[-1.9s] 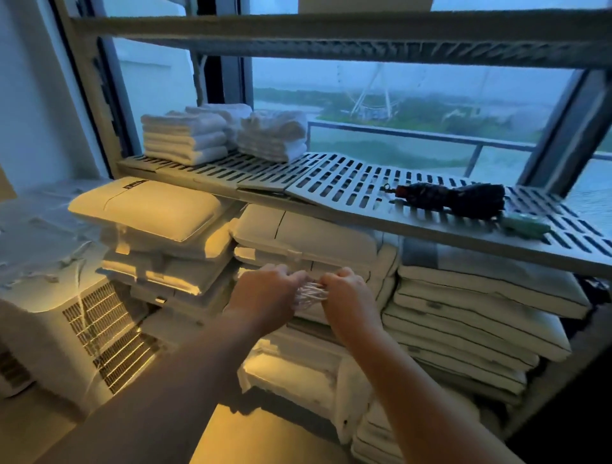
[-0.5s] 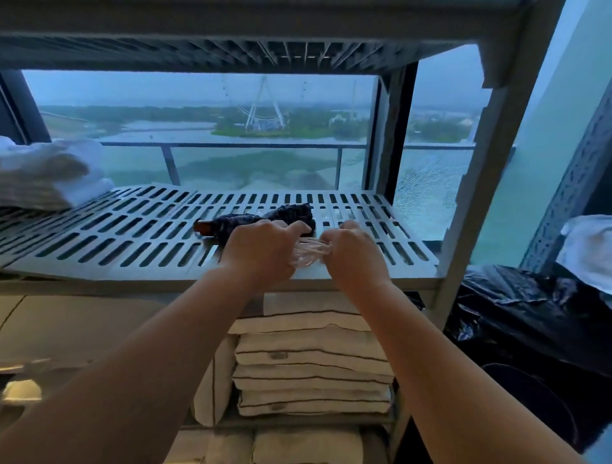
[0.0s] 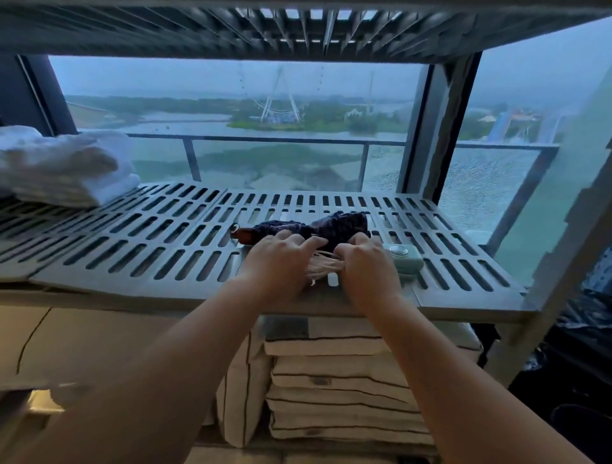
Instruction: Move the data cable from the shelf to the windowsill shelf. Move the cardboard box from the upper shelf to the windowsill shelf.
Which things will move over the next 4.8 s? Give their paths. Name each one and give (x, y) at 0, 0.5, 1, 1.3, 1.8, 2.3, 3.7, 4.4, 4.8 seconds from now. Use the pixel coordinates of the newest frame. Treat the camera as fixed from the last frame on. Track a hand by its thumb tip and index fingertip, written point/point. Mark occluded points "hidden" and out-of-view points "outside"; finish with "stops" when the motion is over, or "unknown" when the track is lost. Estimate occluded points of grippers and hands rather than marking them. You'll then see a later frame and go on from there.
white data cable: (323, 265) (322, 259) (307, 265) stops
left hand: (313, 269)/(324, 231) (326, 258)/(319, 216) (321, 248)/(310, 219) (299, 244)/(283, 227) (194, 235)/(177, 236) outside/(1, 173) outside outside outside
right hand: (349, 257)/(337, 253) (324, 269)/(329, 234) (323, 272)/(328, 232) (302, 255)/(307, 232) (213, 223)/(215, 223) (46, 144)/(53, 140) outside outside outside

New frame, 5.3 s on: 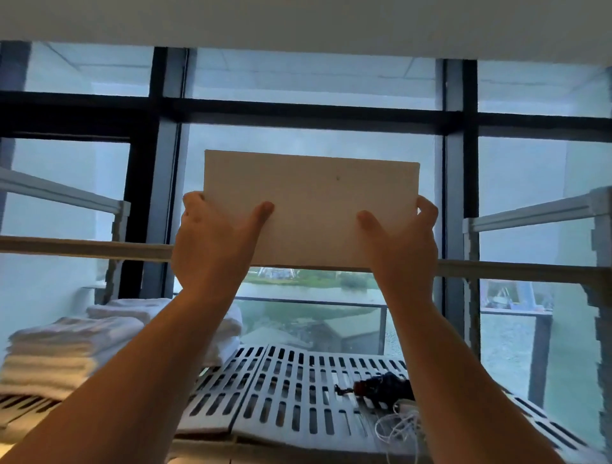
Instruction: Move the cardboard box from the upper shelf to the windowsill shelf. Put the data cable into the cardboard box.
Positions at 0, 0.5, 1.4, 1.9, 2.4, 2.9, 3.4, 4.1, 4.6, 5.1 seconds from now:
white cardboard box: (311, 211) (298, 227) (280, 354) (307, 373) (299, 378) (296, 378) stops
left hand: (272, 198)/(207, 195) (241, 211)/(167, 208) (223, 350)/(168, 333) (277, 367)/(230, 360) (273, 377)/(235, 367) (271, 385)/(235, 370) (272, 379)/(241, 363) (331, 389)/(326, 383) (427, 434)/(415, 382) (440, 440)/(432, 392)
right hand: (363, 206)/(414, 196) (360, 224)/(425, 205) (333, 362)/(392, 340) (349, 385)/(387, 368) (331, 392)/(366, 377) (325, 400)/(355, 381) (331, 398)/(355, 378) (354, 388)/(367, 373) (427, 389)/(420, 375) (443, 422)/(431, 389)

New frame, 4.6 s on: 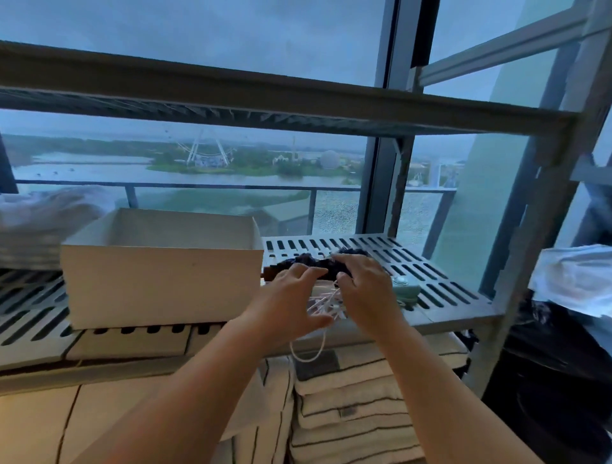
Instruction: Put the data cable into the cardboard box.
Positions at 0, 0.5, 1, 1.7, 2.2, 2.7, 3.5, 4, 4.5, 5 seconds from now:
white data cable: (327, 303) (327, 303) (346, 299) (344, 296) (346, 299) (349, 299) (323, 229) (252, 204) (191, 181) (188, 213)
left hand: (336, 319)/(328, 264) (350, 316)/(348, 270) (342, 313)/(337, 277) (338, 308)/(338, 281) (338, 304)/(342, 282) (339, 301)/(344, 280) (301, 240)/(315, 209) (230, 215)/(249, 184) (178, 191)/(194, 164) (179, 214)/(193, 203)
right hand: (341, 271)/(335, 255) (355, 300)/(347, 267) (350, 310)/(341, 277) (346, 298)/(344, 289) (352, 302)/(345, 292) (358, 301)/(350, 290) (334, 236)/(329, 219) (268, 207)/(265, 191) (213, 185)/(216, 174) (213, 221)/(209, 216)

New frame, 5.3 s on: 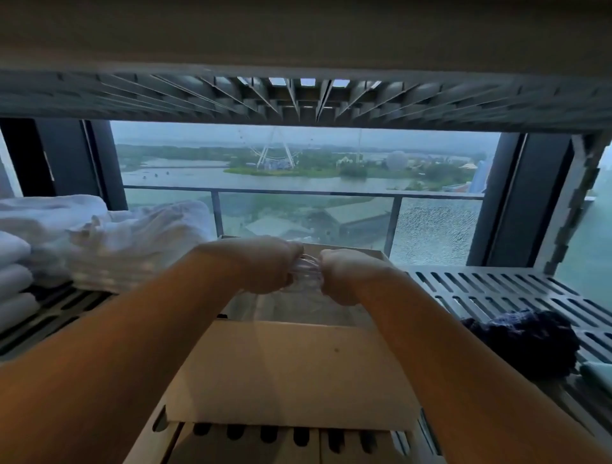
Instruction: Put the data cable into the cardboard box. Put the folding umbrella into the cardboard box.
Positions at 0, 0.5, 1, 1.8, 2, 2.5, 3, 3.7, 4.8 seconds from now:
white data cable: (306, 271) (308, 283) (306, 301) (318, 308) stops
dark plaid folding umbrella: (524, 342) (524, 342) (524, 342) (524, 342) (524, 342) (524, 342) (524, 342) (539, 348) outside
left hand: (290, 275)/(293, 265) (296, 293)/(298, 275) (285, 314)/(300, 284) (330, 251)/(332, 243) (366, 247)/(363, 240) (486, 272)/(472, 255) (514, 342)/(494, 295) (485, 352)/(478, 326) (535, 261)/(521, 237)
right hand: (327, 284)/(324, 278) (332, 298)/(328, 286) (320, 323)/(325, 300) (358, 253)/(363, 234) (403, 251)/(404, 236) (504, 272)/(510, 253) (561, 313)/(561, 288) (546, 312)/(547, 288) outside

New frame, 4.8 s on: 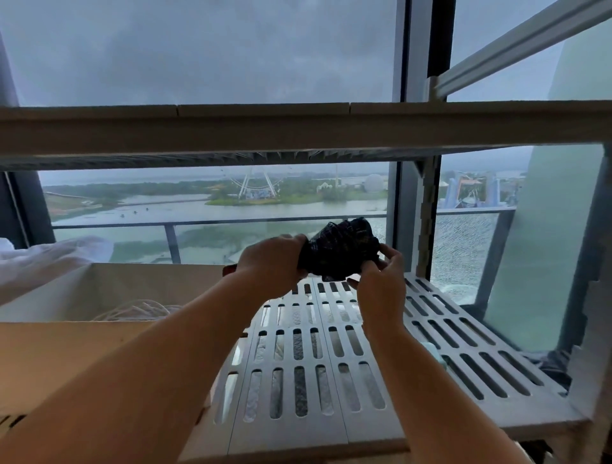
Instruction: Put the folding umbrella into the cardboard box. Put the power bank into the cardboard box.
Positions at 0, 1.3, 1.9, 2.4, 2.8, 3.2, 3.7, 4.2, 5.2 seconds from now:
dark plaid folding umbrella: (320, 252) (153, 248) (160, 285) (173, 303) stops
mint green power bank: (433, 354) (433, 354) (433, 354) (433, 354) (433, 354) (433, 354) (433, 354) (433, 354) (417, 359)
left hand: (309, 263)/(304, 246) (139, 260)/(142, 248) (145, 295)/(152, 281) (148, 310)/(166, 291) (158, 277)/(170, 272) (186, 264)/(197, 269) (270, 269)/(277, 275) (371, 328)/(370, 310) (415, 379)/(406, 350)
right hand: (365, 259)/(376, 244) (198, 247)/(218, 238) (189, 276)/(191, 259) (200, 294)/(197, 284) (204, 273)/(203, 262) (222, 272)/(232, 260) (311, 281)/(306, 271) (400, 309)/(397, 299) (436, 324)/(432, 316)

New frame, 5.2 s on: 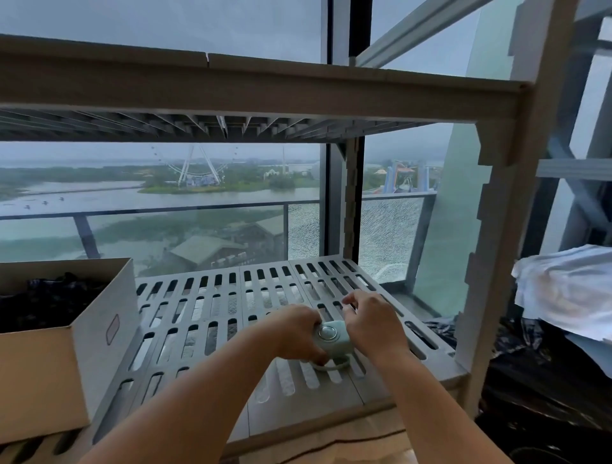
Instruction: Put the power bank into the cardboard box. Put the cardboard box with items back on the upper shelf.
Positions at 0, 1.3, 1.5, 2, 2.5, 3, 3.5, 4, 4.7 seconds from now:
white cardboard box: (62, 344) (62, 344) (62, 344) (62, 344) (62, 344) (62, 344) (71, 347) (52, 344) outside
mint green power bank: (333, 338) (166, 260) (111, 255) (13, 268) (5, 325) outside hidden hidden hidden
left hand: (327, 358)/(321, 331) (156, 282)/(156, 256) (103, 278)/(109, 249) outside/(18, 265) outside/(10, 329) outside outside outside outside
right hand: (347, 303)/(345, 296) (196, 253)/(188, 247) (149, 245)/(136, 238) (59, 247)/(61, 249) (62, 260)/(65, 263) (114, 268)/(123, 262) (117, 299)/(100, 316) outside/(60, 343) outside

